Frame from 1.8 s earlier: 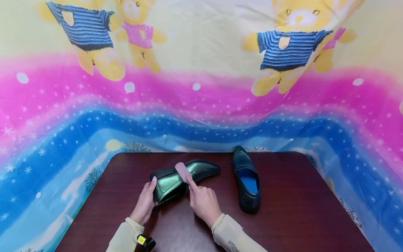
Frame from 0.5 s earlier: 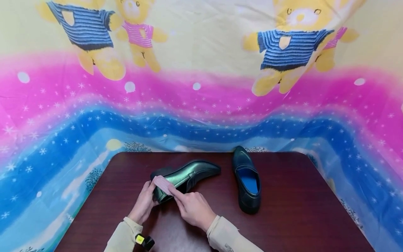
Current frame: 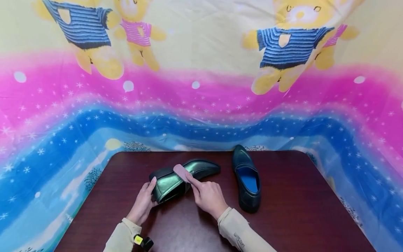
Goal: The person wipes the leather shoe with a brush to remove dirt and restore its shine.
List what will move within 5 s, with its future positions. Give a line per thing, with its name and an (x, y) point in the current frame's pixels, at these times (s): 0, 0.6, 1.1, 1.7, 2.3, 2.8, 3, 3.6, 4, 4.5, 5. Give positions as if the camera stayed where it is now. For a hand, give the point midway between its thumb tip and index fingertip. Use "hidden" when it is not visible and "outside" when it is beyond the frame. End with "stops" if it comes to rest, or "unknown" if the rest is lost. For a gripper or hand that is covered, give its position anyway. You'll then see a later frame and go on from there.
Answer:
pink shoe brush: (184, 175) (179, 180) (186, 173) (188, 172) (198, 168) (181, 176) (184, 173) (193, 166) (192, 166) (207, 163) (195, 166)
right hand: (190, 182) (185, 186) (192, 180) (194, 177) (202, 174) (188, 182) (191, 179) (197, 173) (197, 172) (208, 170) (200, 173)

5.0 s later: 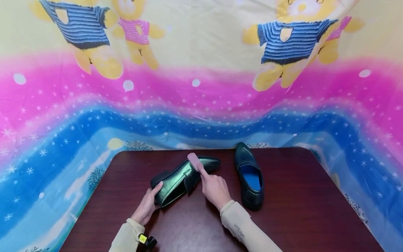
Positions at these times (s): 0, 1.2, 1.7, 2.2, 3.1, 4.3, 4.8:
pink shoe brush: (196, 165) (208, 162) (206, 161) (208, 159) (202, 158) (215, 158) (218, 159)
right hand: (201, 171) (211, 171) (209, 168) (210, 166) (207, 163) (217, 165) (219, 164)

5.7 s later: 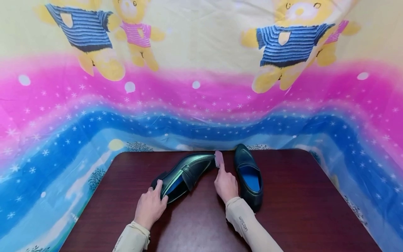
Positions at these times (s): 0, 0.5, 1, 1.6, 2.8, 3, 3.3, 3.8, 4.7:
dark leather loafer: (184, 176) (184, 174) (183, 174) (183, 174) (184, 174) (184, 174) (184, 173) (188, 176) (215, 172)
pink shoe brush: (220, 160) (218, 156) (228, 145) (270, 141) (298, 170) (297, 170) (297, 170) (301, 176) (301, 176)
left hand: (164, 190) (163, 184) (162, 184) (162, 184) (163, 185) (163, 186) (160, 183) (170, 180) (209, 176)
right hand: (220, 168) (219, 162) (233, 151) (275, 147) (304, 174) (303, 176) (304, 170) (262, 154) (219, 184)

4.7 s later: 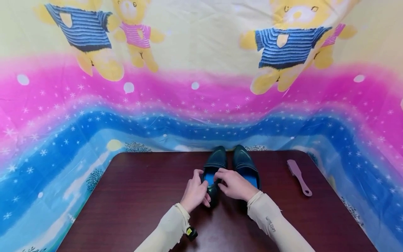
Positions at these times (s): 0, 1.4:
dark leather loafer: (213, 172) (224, 176)
left hand: (207, 177) (220, 183)
right hand: (218, 185) (238, 187)

